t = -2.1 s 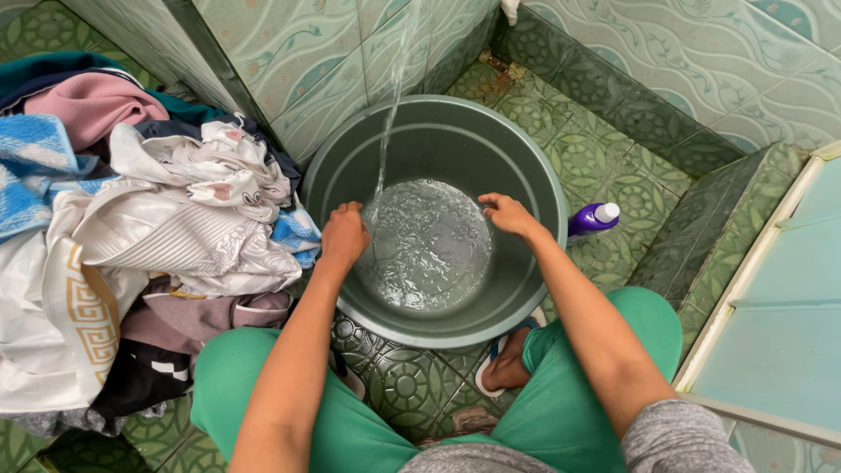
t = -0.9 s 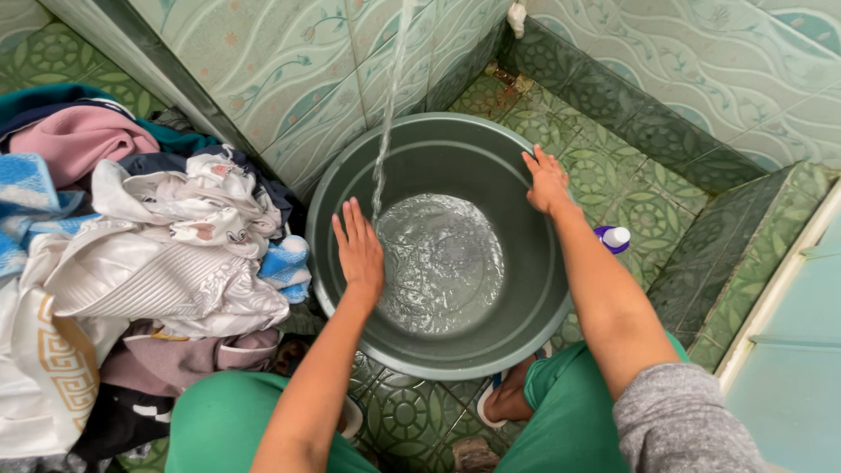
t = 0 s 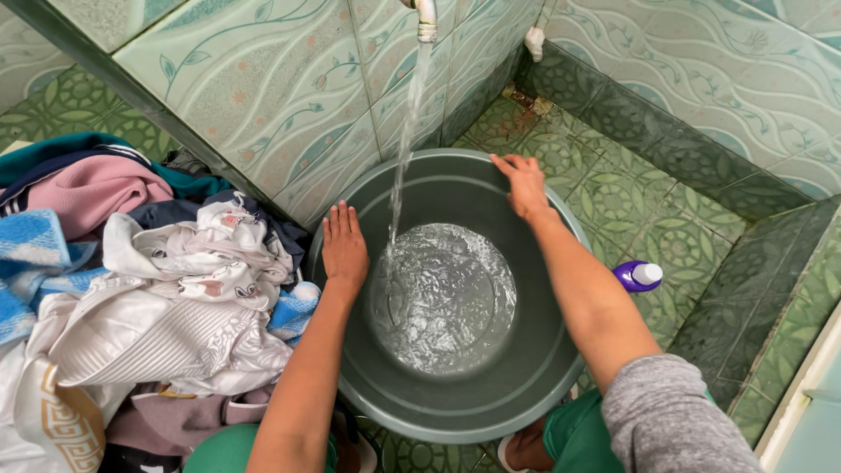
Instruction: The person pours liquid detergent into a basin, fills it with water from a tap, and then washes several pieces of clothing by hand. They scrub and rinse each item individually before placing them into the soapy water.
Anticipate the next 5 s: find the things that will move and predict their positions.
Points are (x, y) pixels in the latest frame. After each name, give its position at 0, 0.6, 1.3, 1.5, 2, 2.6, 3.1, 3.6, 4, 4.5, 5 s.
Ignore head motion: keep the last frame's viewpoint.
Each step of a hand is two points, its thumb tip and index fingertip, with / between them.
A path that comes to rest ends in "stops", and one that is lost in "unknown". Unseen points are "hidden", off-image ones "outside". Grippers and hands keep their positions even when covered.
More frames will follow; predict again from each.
left hand: (353, 241)/(348, 207) (347, 242)/(335, 209) (364, 236)/(360, 205) (366, 212)/(367, 181) (353, 246)/(338, 226) (354, 240)/(348, 212) (366, 264)/(373, 236) (325, 293)/(333, 269) (345, 290)/(355, 265) (352, 292)/(363, 259) (353, 291)/(363, 255)
right hand: (512, 199)/(492, 158) (548, 253)/(560, 210) (482, 179)/(463, 154) (528, 214)/(551, 172) (529, 195)/(521, 157) (549, 216)/(554, 179) (427, 218)/(422, 207) (399, 219)/(393, 220) (405, 208)/(397, 215) (412, 213)/(404, 215) (411, 207)/(404, 207)

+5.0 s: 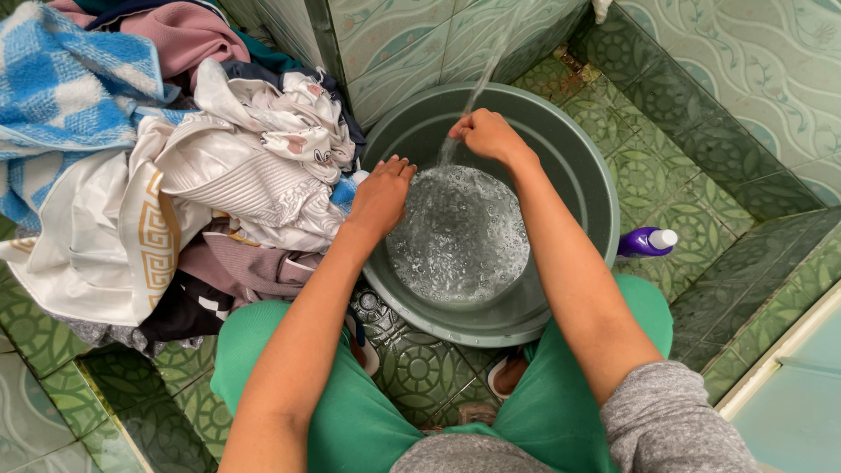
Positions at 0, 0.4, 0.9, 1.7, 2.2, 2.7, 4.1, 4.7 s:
left hand: (395, 199)/(412, 165) (406, 215)/(418, 192) (407, 245)/(411, 215) (411, 248)/(412, 211) (415, 248)/(410, 206) (413, 243)/(410, 206) (429, 159)/(431, 144) (413, 209)/(416, 191)
right hand: (462, 133)/(454, 133) (456, 179)/(443, 166) (438, 270)/(434, 250) (424, 256)/(420, 242) (439, 253)/(443, 233) (453, 290)/(437, 273) (456, 122)/(446, 122) (427, 215)/(429, 199)

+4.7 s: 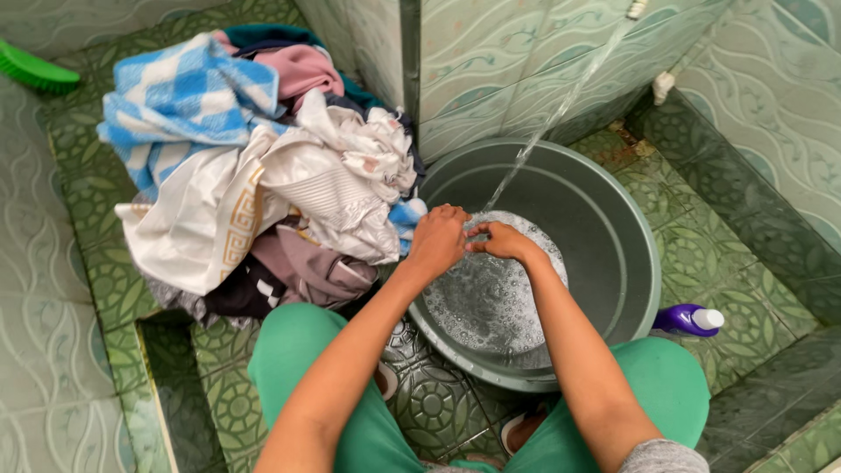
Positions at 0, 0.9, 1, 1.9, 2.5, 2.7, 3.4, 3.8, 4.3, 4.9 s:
white garment with gold pattern: (250, 204) (263, 205) (264, 201) (395, 228) (545, 236) (565, 243) (536, 263) stops
white cartoon-print garment: (361, 142) (361, 142) (361, 142) (361, 142) (361, 142) (361, 142) (361, 142) (361, 142) (371, 152) (381, 161)
left hand: (463, 233)/(467, 217) (327, 224)/(319, 195) (332, 226)/(328, 206) (419, 225)/(424, 214) (542, 223)/(532, 166) (517, 249)/(516, 231) (431, 219)/(433, 198) (369, 194)/(363, 173) (380, 212)/(371, 184) (366, 177)/(360, 156)
right hand: (471, 245)/(475, 231) (388, 210)/(383, 194) (400, 210)/(398, 197) (607, 217)/(607, 205) (599, 194)/(618, 152) (625, 204)/(638, 169) (551, 224)/(559, 200) (403, 197)/(417, 152) (399, 170)/(410, 157) (423, 149)/(422, 147)

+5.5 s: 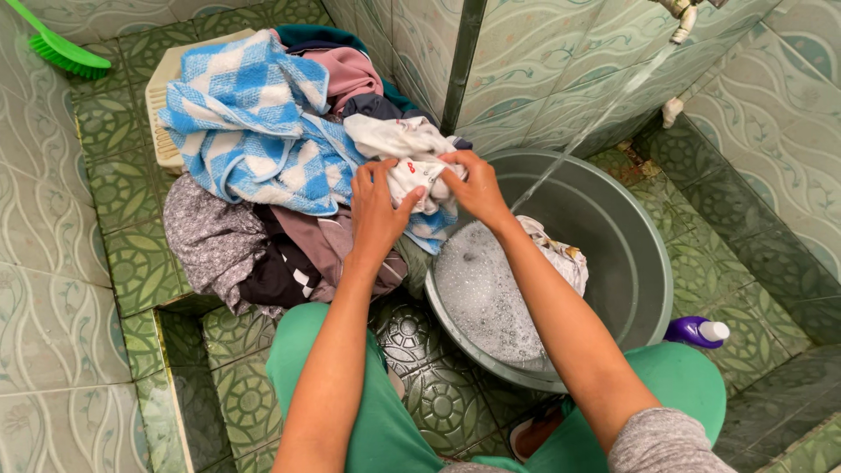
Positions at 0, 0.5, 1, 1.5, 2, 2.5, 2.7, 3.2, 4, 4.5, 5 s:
white cartoon-print garment: (410, 158) (398, 163) (415, 181) (428, 187) (463, 227) (430, 240) (424, 233) (423, 216) (447, 240) (420, 252) (440, 252)
left hand: (418, 191)/(393, 161) (397, 198)/(367, 152) (396, 229)/(386, 210) (434, 218)/(413, 177) (436, 199)/(431, 197) (406, 182)/(404, 196) (389, 173)/(395, 183) (389, 185)/(359, 168) (437, 206)/(423, 194) (423, 191)/(423, 184) (427, 193)/(412, 173)
right hand: (443, 171)/(444, 160) (455, 175)/(445, 147) (444, 195)/(454, 171) (454, 165)/(454, 148) (494, 186)/(488, 174) (454, 218)/(454, 208) (453, 230)/(457, 224) (475, 186)/(472, 197) (450, 177)/(439, 164) (465, 221)/(455, 206) (461, 212)/(462, 206)

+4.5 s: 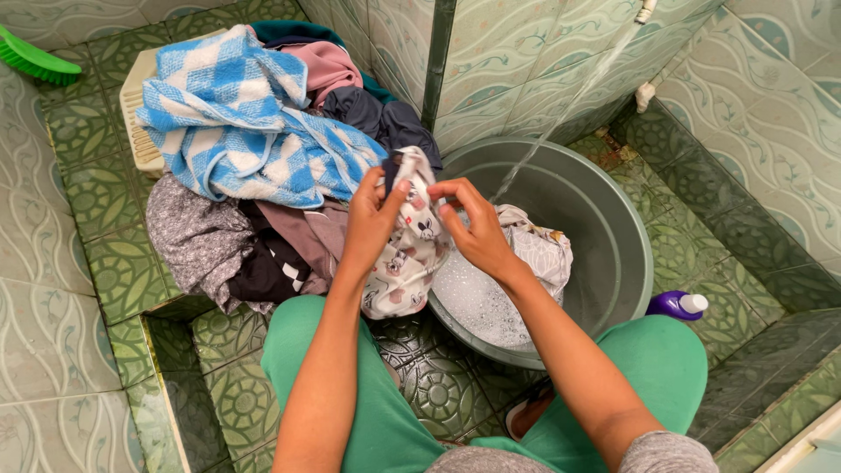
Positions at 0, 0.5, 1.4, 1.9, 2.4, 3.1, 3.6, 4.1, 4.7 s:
white cartoon-print garment: (405, 243) (426, 243) (422, 259) (422, 232) (420, 234) (401, 223) (410, 153) (390, 178) (388, 178)
left hand: (404, 183)/(404, 175) (409, 185)/(393, 166) (441, 194)/(436, 193) (396, 191)/(385, 190) (376, 177)/(367, 180) (373, 144)/(364, 132) (350, 115)/(340, 94) (387, 200)/(398, 191) (371, 176)/(374, 163)
right hand: (447, 210)/(436, 195) (443, 202)/(444, 196) (445, 238)/(451, 234) (534, 169)/(539, 178) (510, 183)/(524, 175) (438, 223)/(458, 196) (445, 144)/(440, 130) (456, 203)/(466, 194) (426, 218)/(432, 194)

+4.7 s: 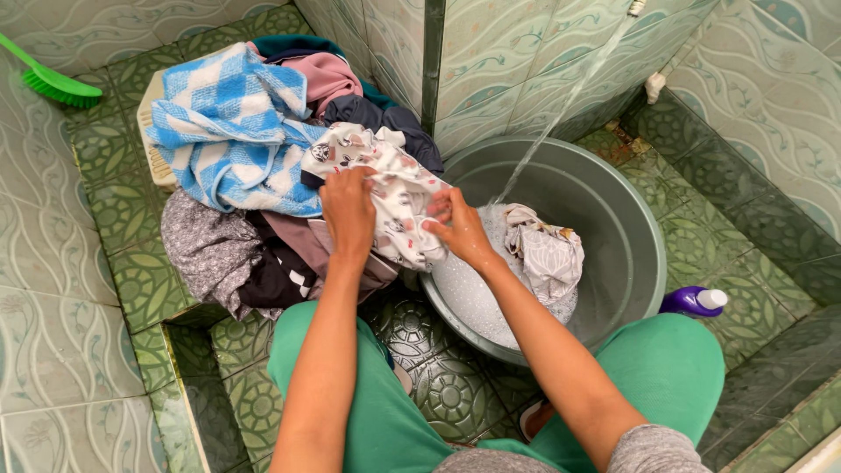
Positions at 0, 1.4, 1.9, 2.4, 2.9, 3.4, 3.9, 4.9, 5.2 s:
white cartoon-print garment: (384, 187) (370, 182) (374, 180) (342, 175) (340, 181) (340, 181) (340, 181) (373, 173) (413, 180)
small plain pale pink garment: hidden (464, 185) (472, 200) (551, 231) (520, 238) (495, 227) (541, 242) (516, 317) (516, 317)
left hand: (369, 184)/(371, 172) (356, 179)/(332, 175) (355, 175)/(334, 147) (377, 217)/(388, 181) (497, 237)/(493, 220) (424, 215)/(426, 197) (432, 238)/(430, 217) (385, 198)/(360, 174) (431, 200)/(430, 189)
right hand: (426, 223)/(431, 199) (517, 174)/(513, 179) (536, 179)/(522, 187) (607, 177)/(591, 181) (534, 226)/(540, 187) (568, 226)/(544, 207) (582, 209)/(568, 200) (448, 160)/(441, 164) (478, 174)/(471, 174)

